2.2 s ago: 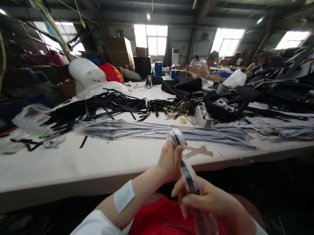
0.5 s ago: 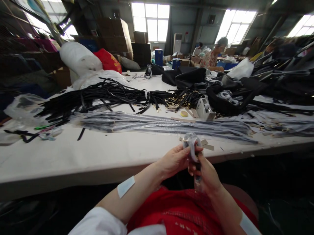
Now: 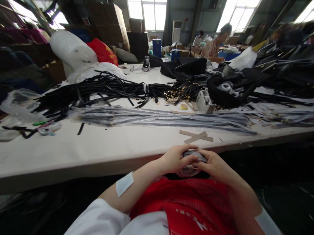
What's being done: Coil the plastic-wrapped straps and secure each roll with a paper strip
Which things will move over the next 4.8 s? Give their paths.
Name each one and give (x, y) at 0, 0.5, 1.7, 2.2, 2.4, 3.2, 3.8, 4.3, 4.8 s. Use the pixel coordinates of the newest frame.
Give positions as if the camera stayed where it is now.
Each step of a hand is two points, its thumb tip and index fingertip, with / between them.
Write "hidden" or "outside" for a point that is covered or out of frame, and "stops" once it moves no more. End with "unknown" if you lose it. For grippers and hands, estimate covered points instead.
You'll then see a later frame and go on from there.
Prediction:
plastic-wrapped black strap: (192, 162) (187, 185) (177, 190) (178, 190) (178, 191) (177, 188) (176, 191) (176, 192) (182, 195)
brown and white paper strip: (196, 138) (196, 138) (193, 143) (194, 142) (193, 142) (197, 141) (188, 181) (180, 186) (183, 173)
left hand: (197, 156)/(199, 149) (192, 171)/(192, 172) (179, 171)/(175, 179) (181, 171)/(176, 178) (181, 171)/(176, 178) (179, 171)/(174, 178) (178, 173)/(178, 180) (181, 175)/(182, 181) (184, 179)/(182, 189)
right hand: (191, 162)/(189, 160) (187, 183)/(185, 179) (192, 143)/(191, 143) (192, 143)/(191, 143) (192, 143)/(191, 143) (201, 143)/(200, 142) (193, 188)/(190, 186) (182, 190)/(179, 191) (184, 173)/(188, 181)

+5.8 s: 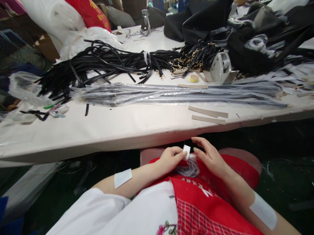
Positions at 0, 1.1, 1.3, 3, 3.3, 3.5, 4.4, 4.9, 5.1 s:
plastic-wrapped black strap: (188, 166) (191, 167) (192, 168) (189, 137) (189, 137) (190, 136) (191, 136) (187, 117) (186, 120)
brown and white paper strip: (186, 152) (193, 151) (194, 152) (185, 131) (185, 131) (186, 131) (187, 131) (184, 118) (185, 122)
piece of clear tape: hidden hidden hidden hidden hidden hidden (232, 78) (192, 121) (191, 122)
left hand: (188, 154)/(187, 161) (193, 157)/(189, 151) (195, 160)/(191, 149) (187, 127)/(192, 130) unknown
right hand: (192, 150)/(189, 142) (193, 155)/(193, 158) (194, 157)/(194, 157) (236, 64)/(237, 61) unknown

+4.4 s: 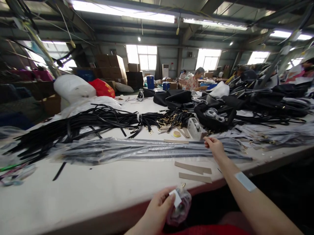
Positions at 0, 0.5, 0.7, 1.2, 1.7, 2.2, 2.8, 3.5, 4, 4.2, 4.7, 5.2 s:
plastic-wrapped black strap: (180, 206) (173, 179) (173, 182) (172, 186) (175, 184) (182, 190) (199, 159) hidden hidden hidden hidden hidden
plastic-wrapped black strap: hidden hidden hidden hidden hidden hidden hidden (150, 154) (169, 167) (183, 179) (171, 195) (188, 211)
brown and white paper strip: (175, 198) (170, 181) (171, 185) (170, 187) (173, 188) (179, 195) hidden hidden hidden hidden hidden hidden
piece of clear tape: (204, 138) (177, 186) (176, 187) (173, 189) hidden hidden hidden hidden hidden hidden hidden hidden
left hand: (176, 192)/(180, 188) (171, 178)/(171, 168) (171, 183)/(172, 171) (170, 182)/(172, 173) (172, 191)/(175, 176) (179, 198)/(182, 184) (166, 186)/(168, 179) (157, 159)/(154, 154) (170, 168)/(169, 175) (184, 182)/(186, 192) (146, 154)/(157, 154) (186, 201)/(189, 206)
right hand: (203, 135)/(202, 137) (180, 190)/(181, 196) (177, 189)/(178, 194) (175, 191)/(176, 196) (173, 192)/(170, 193) (175, 195)/(182, 206) (199, 154)/(199, 158) (192, 190)/(190, 186) (187, 163)/(180, 171) (186, 154)/(183, 157) (198, 217)/outside (192, 195)/(187, 196)

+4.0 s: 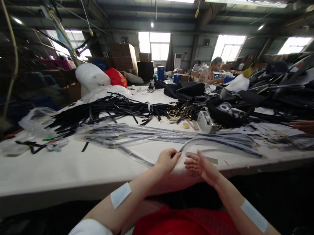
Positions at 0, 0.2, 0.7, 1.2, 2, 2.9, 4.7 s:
plastic-wrapped black strap: (178, 153) (190, 163) (180, 173) (193, 189) (200, 182) (198, 215) (189, 182)
left hand: (179, 153)/(177, 160) (192, 166)/(192, 175) (160, 137)/(169, 138) (193, 179)/(194, 185) (182, 169)/(191, 182) (196, 218)/outside (181, 163)/(186, 161)
right hand: (195, 151)/(187, 158) (195, 143)/(191, 145) (201, 195)/(205, 212) (198, 178)/(192, 179) (204, 190)/(205, 200) (207, 218)/(206, 219) (204, 227)/outside

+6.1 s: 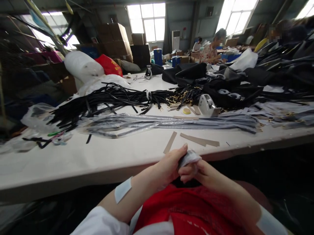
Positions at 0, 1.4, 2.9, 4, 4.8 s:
plastic-wrapped black strap: (189, 159) (184, 153) (182, 154) (193, 193) (191, 200)
left hand: (187, 143)/(203, 167) (186, 157)/(181, 153) (175, 137)/(188, 156) (199, 176)/(198, 166) (195, 191)/(193, 190)

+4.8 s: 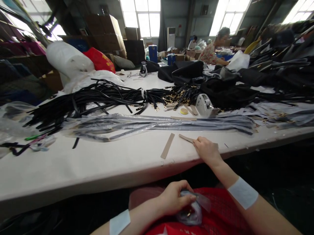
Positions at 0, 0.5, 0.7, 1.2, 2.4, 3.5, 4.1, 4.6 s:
plastic-wrapped black strap: (191, 209) (191, 209) (191, 210) (191, 209) (189, 209) (184, 206) stops
brown and white paper strip: (167, 146) (167, 146) (167, 146) (167, 146) (167, 146) (197, 199) (186, 198) (189, 201)
left hand: (196, 199)/(193, 197) (195, 198)/(194, 198) (194, 198)/(193, 198) (195, 197)/(193, 197) (195, 197)/(193, 195) (186, 180)/(188, 191) (185, 182)/(187, 190) (182, 183)/(186, 188)
right hand: (195, 143)/(194, 145) (194, 143)/(194, 144) (194, 143)/(194, 143) (195, 144)/(194, 142) (166, 160)/(163, 151) (208, 200)/(207, 206) (188, 202)/(182, 206) (187, 211)/(184, 206)

